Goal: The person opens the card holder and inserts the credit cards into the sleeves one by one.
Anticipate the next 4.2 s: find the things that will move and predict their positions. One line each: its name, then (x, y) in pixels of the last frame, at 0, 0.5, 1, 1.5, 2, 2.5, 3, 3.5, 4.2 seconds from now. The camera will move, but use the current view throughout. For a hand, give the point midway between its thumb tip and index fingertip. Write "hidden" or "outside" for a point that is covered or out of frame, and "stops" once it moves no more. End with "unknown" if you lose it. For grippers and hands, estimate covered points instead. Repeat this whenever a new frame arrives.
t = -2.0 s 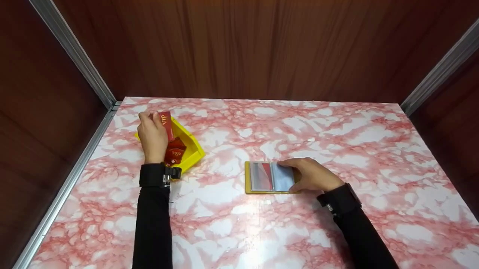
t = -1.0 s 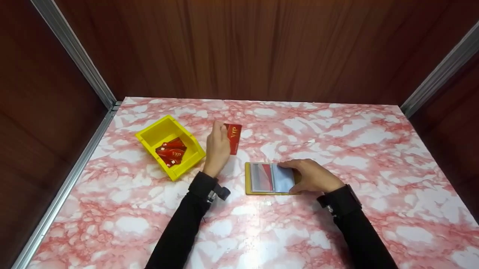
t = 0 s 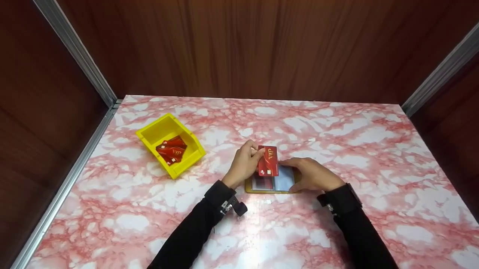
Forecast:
red VIP card: (268, 161) (275, 165) (282, 165) (285, 163) (280, 169) (281, 172) (276, 175) (275, 175) (267, 174)
left hand: (266, 149) (272, 153) (275, 165) (263, 177) stops
right hand: (287, 174) (286, 148) (294, 152) (295, 150) (288, 157) (287, 161) (283, 163) (281, 163) (275, 165)

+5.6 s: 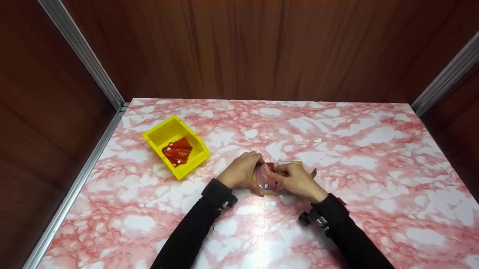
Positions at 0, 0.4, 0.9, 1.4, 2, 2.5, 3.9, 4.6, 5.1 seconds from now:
left hand: (268, 178) (267, 178) (267, 178) (268, 178) (268, 175) (170, 123) (190, 144) (193, 141) (192, 132)
right hand: (271, 172) (272, 175) (272, 173) (284, 174) (298, 173) stops

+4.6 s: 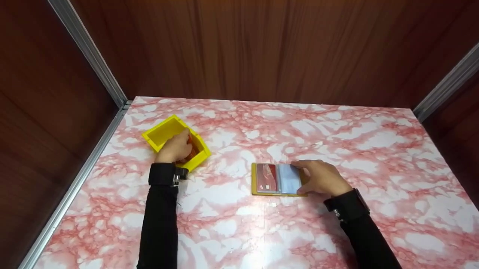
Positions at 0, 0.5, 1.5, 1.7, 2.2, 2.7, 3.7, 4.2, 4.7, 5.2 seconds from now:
red VIP card: hidden (185, 137) (185, 124) (210, 130) (262, 167) (273, 174) (283, 177) (288, 178) stops
left hand: (195, 141) (194, 132) (183, 116) (208, 120) (263, 158) (271, 166) (281, 169) (285, 176) stops

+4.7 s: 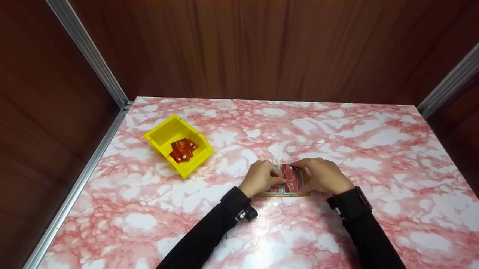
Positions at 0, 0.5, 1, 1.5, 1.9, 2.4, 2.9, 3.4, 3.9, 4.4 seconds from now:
left hand: (290, 177) (290, 178) (288, 181) (287, 178) (279, 177) stops

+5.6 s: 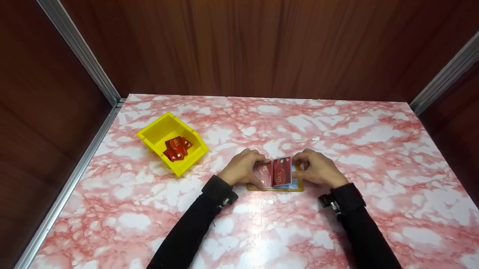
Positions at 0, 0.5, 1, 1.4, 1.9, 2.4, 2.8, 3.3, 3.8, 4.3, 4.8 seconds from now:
red VIP card: (282, 171) (280, 170) (270, 169) hidden hidden hidden hidden hidden hidden hidden hidden
left hand: (271, 175) (271, 173) (271, 167) (268, 170) (265, 173) (265, 174) (265, 165) (170, 113) (184, 148) (185, 144) (183, 142)
right hand: (294, 168) (290, 166) (279, 169) (275, 175) (285, 172) (294, 173) stops

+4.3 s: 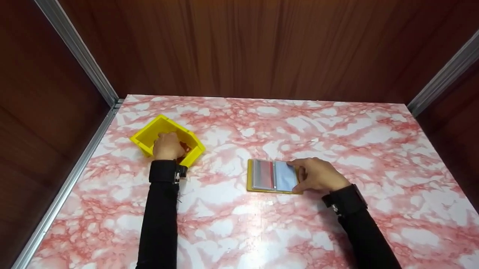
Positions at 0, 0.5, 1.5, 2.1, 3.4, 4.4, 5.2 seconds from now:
red VIP card: hidden hidden hidden hidden (182, 127) (247, 145) (274, 162)
left hand: (184, 145) (182, 143) (182, 139) (179, 129) (177, 113) (246, 130) (274, 146)

